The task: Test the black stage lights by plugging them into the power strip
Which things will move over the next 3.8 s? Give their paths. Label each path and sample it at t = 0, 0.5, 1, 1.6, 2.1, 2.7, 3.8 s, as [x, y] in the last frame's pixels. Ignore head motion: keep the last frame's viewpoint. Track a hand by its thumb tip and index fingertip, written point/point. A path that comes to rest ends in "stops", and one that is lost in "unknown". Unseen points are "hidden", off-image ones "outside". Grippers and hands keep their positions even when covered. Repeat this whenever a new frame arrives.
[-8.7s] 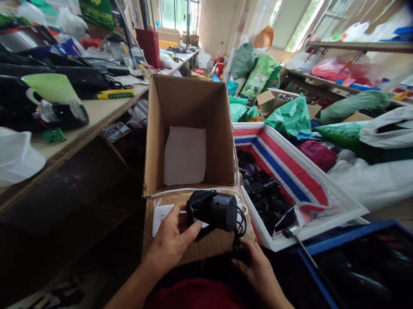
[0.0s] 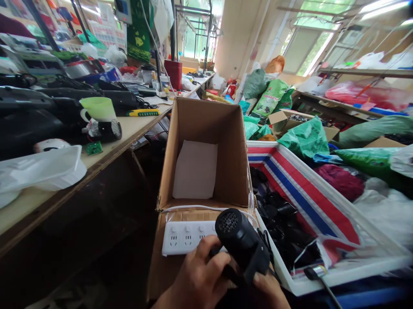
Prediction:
black stage light with bracket: [241, 244] [251, 253] [299, 273] outside outside outside [307, 270]
small mallet with yellow tip: [328, 290] [328, 290] outside outside outside outside [376, 297]
left hand: [224, 274]/[231, 259] outside/[239, 226] [309, 286]/[298, 255] outside/[327, 296] outside outside [323, 282]/[301, 261]
right hand: [253, 272]/[238, 242] [271, 288]/[245, 292] outside/[341, 306] outside outside outside outside/[350, 289]

